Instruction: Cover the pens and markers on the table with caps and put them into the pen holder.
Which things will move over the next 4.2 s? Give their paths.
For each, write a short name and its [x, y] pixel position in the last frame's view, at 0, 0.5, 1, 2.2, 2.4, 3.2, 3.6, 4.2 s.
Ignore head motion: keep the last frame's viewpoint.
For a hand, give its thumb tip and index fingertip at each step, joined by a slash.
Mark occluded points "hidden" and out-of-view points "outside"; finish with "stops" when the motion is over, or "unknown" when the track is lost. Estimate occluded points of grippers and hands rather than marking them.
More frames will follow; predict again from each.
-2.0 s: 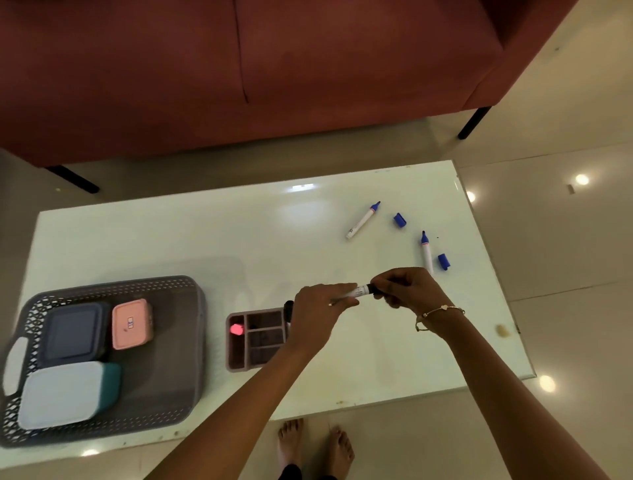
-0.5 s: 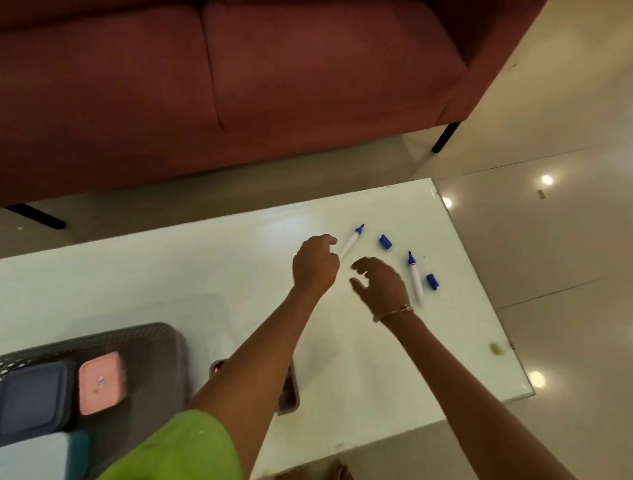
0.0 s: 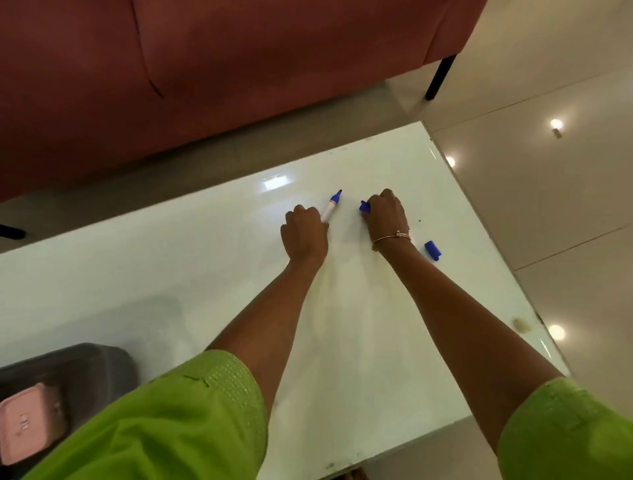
white marker with blue tip: [329, 209] [331, 238] [299, 266] [201, 383] [210, 376] [215, 373] stops
blue marker cap: [365, 207] [380, 224] [350, 250] [196, 379] [202, 374] stops
white marker with blue tip: [407, 250] [407, 250] [407, 250] [407, 250] [407, 250] [412, 242] [419, 257] [411, 265]
blue marker cap: [432, 250] [432, 250] [432, 250] [432, 250] [432, 250] [435, 252] [461, 259] [464, 242]
left hand: [323, 219]/[313, 220] [316, 253]/[316, 243] [289, 283]/[289, 268] [120, 367]/[142, 327] [152, 337]/[172, 299] [427, 255]/[399, 252] [414, 279]/[394, 265] [394, 285]/[394, 275]
right hand: [367, 210]/[372, 207] [380, 235]/[374, 216] [356, 258]/[347, 236] [192, 380]/[198, 359] [197, 379]/[203, 353] [430, 255]/[426, 241] [469, 252]/[455, 243] [467, 236]/[468, 230]

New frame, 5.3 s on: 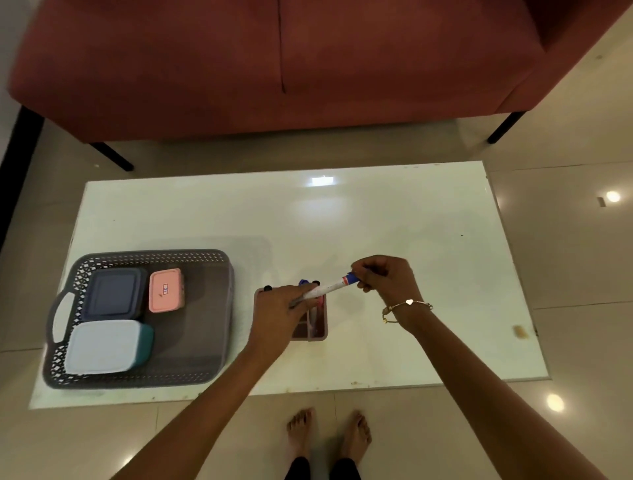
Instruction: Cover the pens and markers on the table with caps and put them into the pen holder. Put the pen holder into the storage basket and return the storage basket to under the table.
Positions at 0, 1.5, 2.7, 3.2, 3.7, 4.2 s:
white marker with blue tip: [321, 290] [189, 338] stops
blue marker cap: [352, 278] [174, 333] stops
brown compartment pen holder: [297, 316] [297, 313] [211, 335] [226, 337] stops
gray perforated storage basket: [141, 318] [141, 318] [141, 318] [141, 318] [167, 313] [156, 332]
left hand: [315, 298]/[314, 281] [255, 311]/[258, 321] [131, 336]/[133, 338] [51, 289]/[53, 282] [57, 314]/[56, 316] [27, 337]/[25, 339]
right hand: [356, 271]/[352, 269] [323, 316]/[322, 318] [212, 344]/[214, 349] [207, 300]/[223, 299] [226, 311]/[230, 308] [224, 332]/[226, 331]

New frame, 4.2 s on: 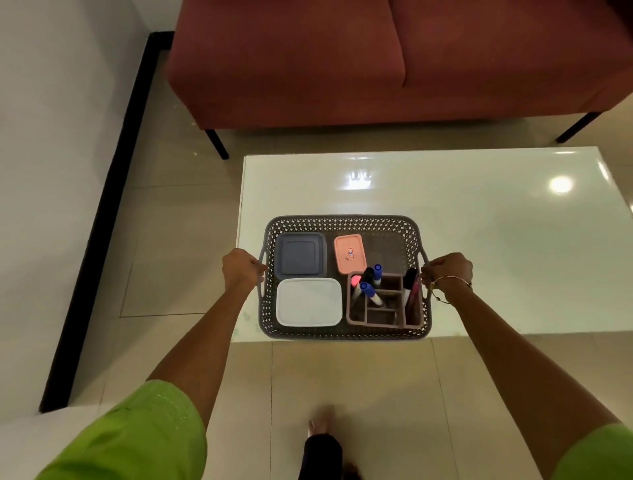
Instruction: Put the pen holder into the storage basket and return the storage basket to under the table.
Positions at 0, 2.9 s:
gray perforated storage basket: [344, 277] [333, 336]
left hand: [265, 268]/[260, 271] [307, 340]/[296, 325]
right hand: [426, 271]/[426, 271] [365, 333]/[372, 326]

